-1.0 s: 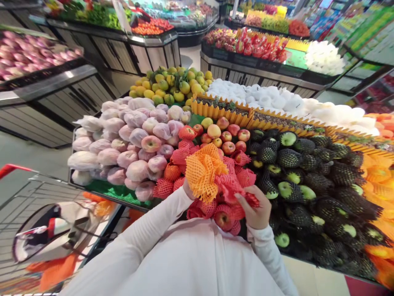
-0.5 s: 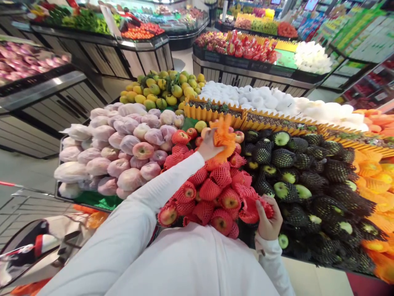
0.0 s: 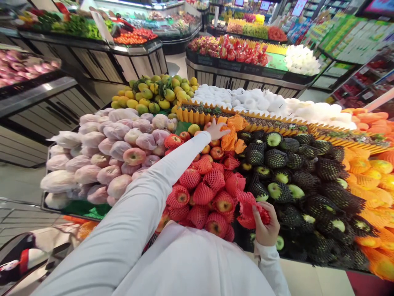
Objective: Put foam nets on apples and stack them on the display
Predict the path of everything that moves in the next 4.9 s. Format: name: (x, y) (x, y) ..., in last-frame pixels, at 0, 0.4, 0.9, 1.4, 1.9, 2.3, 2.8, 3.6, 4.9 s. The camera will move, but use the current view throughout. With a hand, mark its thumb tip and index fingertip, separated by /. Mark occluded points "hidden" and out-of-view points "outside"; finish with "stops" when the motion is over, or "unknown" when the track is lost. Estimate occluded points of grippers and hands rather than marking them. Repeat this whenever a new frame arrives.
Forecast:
red foam net: (247, 210) (236, 206) (251, 216) (235, 233) (223, 239) (223, 246) (211, 250) (180, 236) (191, 277)
red apple: hidden hidden (197, 150) (189, 164) (200, 245) (205, 255) (185, 230) (177, 235) (181, 275)
left hand: (229, 133)/(224, 125) (195, 151)/(192, 149) (201, 156)/(193, 144) (174, 161)/(190, 163) (186, 246)/(207, 235) (199, 259)/(210, 240) (168, 230)/(187, 216) (174, 265)/(185, 223) (156, 278)/(188, 245)
right hand: (254, 208)/(257, 206) (240, 208)/(240, 205) (256, 217)/(258, 227) (242, 231)/(247, 238) (233, 230)/(235, 232) (221, 233)/(221, 237) (208, 261)/(209, 242) (178, 247)/(190, 224) (208, 259)/(210, 253)

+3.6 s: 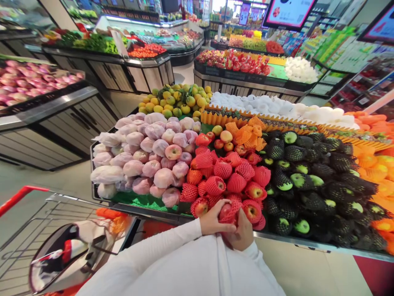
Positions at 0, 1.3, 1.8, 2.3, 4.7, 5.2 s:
red foam net: (230, 213) (248, 236) (241, 224) (236, 218) (223, 151) (223, 151)
red apple: (227, 212) (240, 235) (239, 223) (241, 219) (223, 151) (223, 151)
red apple: hidden hidden hidden hidden (222, 182) (241, 218)
red foam net: hidden hidden (259, 216) (236, 241) (238, 210) (259, 218)
left hand: (235, 230)/(232, 203) (229, 235)/(241, 218) (227, 216)/(239, 209) (232, 210)/(228, 218) (214, 196)/(227, 181) (240, 233)/(243, 204)
right hand: (225, 225)/(233, 205) (263, 224)/(260, 223) (254, 229)/(250, 201) (231, 227)/(245, 206) (247, 198)/(245, 194) (265, 224)/(273, 222)

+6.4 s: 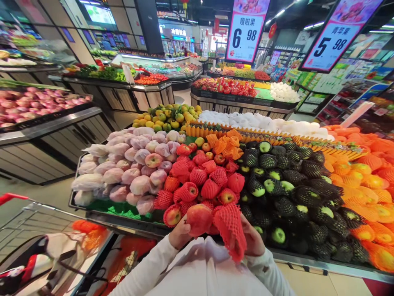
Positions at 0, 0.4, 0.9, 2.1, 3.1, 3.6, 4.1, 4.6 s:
red apple: (199, 221) (174, 210) (190, 217) (218, 217) (226, 209) (195, 145) (193, 136) hidden
red foam net: (231, 230) (207, 215) (203, 220) (219, 217) (220, 209) (195, 146) (193, 137) hidden
right hand: (241, 226)/(230, 212) (206, 219)/(217, 198) (197, 230)/(206, 210) (218, 229)/(222, 203) (220, 219)/(227, 195) (231, 203)/(242, 185) (235, 198)/(245, 184) (230, 196)/(238, 182)

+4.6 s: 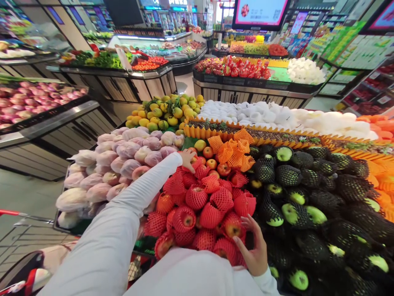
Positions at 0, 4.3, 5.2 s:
red apple: hidden (234, 290) (231, 262)
orange foam net: hidden outside (246, 272)
left hand: (194, 172)/(196, 158) outside/(238, 252) outside/(239, 254)
right hand: (237, 235)/(249, 216) (227, 287)/(232, 246) (229, 274)/(227, 253)

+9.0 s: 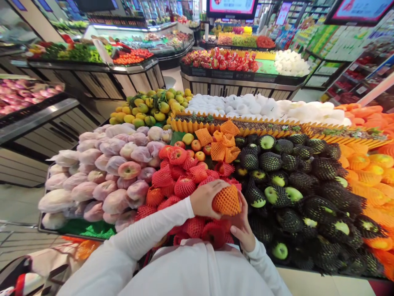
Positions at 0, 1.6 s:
red apple: (226, 200) (225, 172)
orange foam net: (227, 200) (224, 172)

